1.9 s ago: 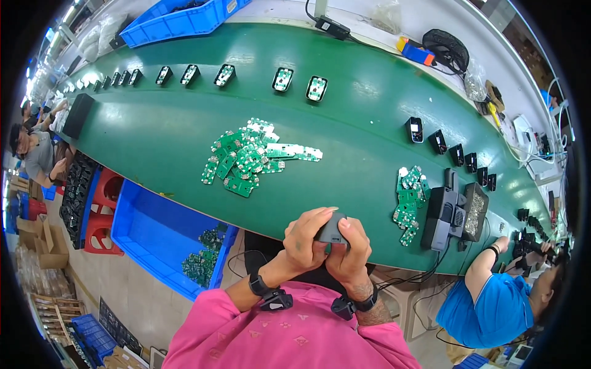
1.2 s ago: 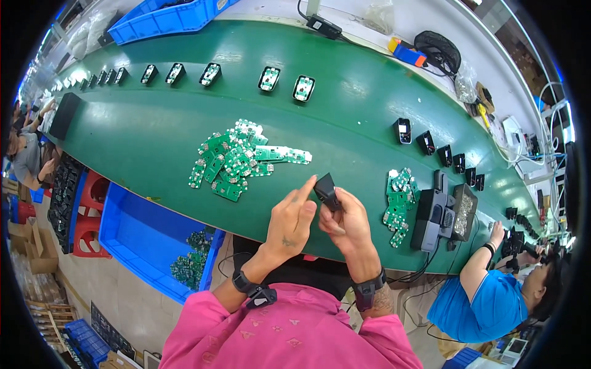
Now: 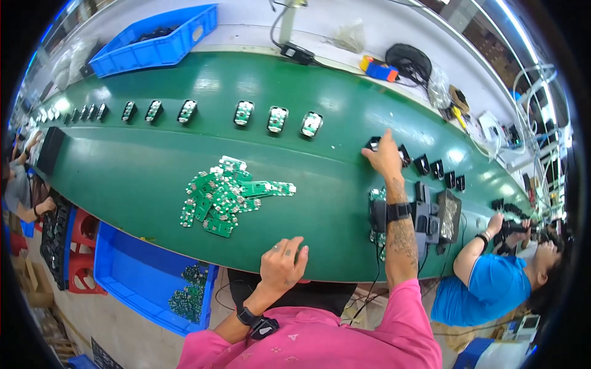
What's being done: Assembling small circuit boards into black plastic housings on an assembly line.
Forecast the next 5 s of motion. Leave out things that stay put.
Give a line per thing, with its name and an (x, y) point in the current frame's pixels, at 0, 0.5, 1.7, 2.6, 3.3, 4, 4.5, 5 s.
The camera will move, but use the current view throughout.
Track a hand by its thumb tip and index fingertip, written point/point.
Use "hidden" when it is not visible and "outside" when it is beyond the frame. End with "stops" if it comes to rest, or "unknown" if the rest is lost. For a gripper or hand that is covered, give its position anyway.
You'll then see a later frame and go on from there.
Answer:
black plastic housing: (375, 145) (309, 253) (316, 241) (322, 246) (321, 245) (318, 240) (320, 241) (310, 235)
small green circuit board: hidden hidden (338, 256) (322, 256) (316, 253) (321, 249) (321, 252) (314, 243)
left hand: (304, 247)/(301, 240) (314, 265)/(309, 227) (320, 253)/(324, 248) (327, 269)/(314, 228) (319, 255)/(315, 226) (316, 257)/(316, 231) (315, 257)/(321, 234) (308, 249)/(313, 227)
right hand: (367, 148)/(390, 132) (314, 248)/(315, 233) (357, 241)/(350, 246) (334, 248)/(330, 252) (325, 252)/(320, 247) (329, 256)/(329, 254) (331, 260)/(330, 256) (320, 251)/(320, 250)

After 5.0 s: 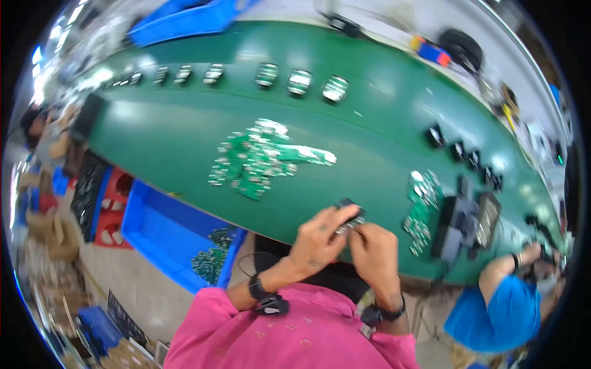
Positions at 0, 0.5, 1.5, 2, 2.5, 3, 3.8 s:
black plastic housing: (348, 213) (333, 236) (347, 231) (352, 232) (358, 216) (371, 110) (360, 100)
black plastic housing: (435, 136) (435, 136) (435, 136) (435, 136) (435, 136) (435, 136) (423, 134)
small green circuit board: (351, 223) (345, 238) (346, 233) (351, 234) (365, 163) (371, 110) (360, 100)
left hand: (343, 228)/(353, 206) (347, 240)/(356, 203) (336, 227)/(352, 206) (345, 224)/(352, 209) (345, 222)/(349, 208) (320, 215)/(319, 208) (330, 220)/(326, 203)
right hand: (355, 233)/(355, 232) (367, 225)/(366, 233) (353, 227)/(359, 240) (355, 228)/(362, 220) (354, 226)/(355, 205) (374, 109)/(374, 101) (419, 140)/(431, 136)

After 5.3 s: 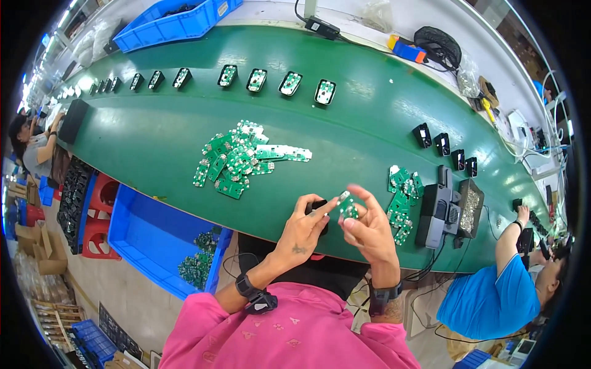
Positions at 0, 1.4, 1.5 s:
small green circuit board: (347, 207) (323, 222) (323, 223)
left hand: (324, 217)/(333, 199) (333, 229)/(330, 201) (333, 230)/(331, 202)
right hand: (348, 216)/(348, 193) (333, 224)/(328, 219) (332, 224)/(327, 220)

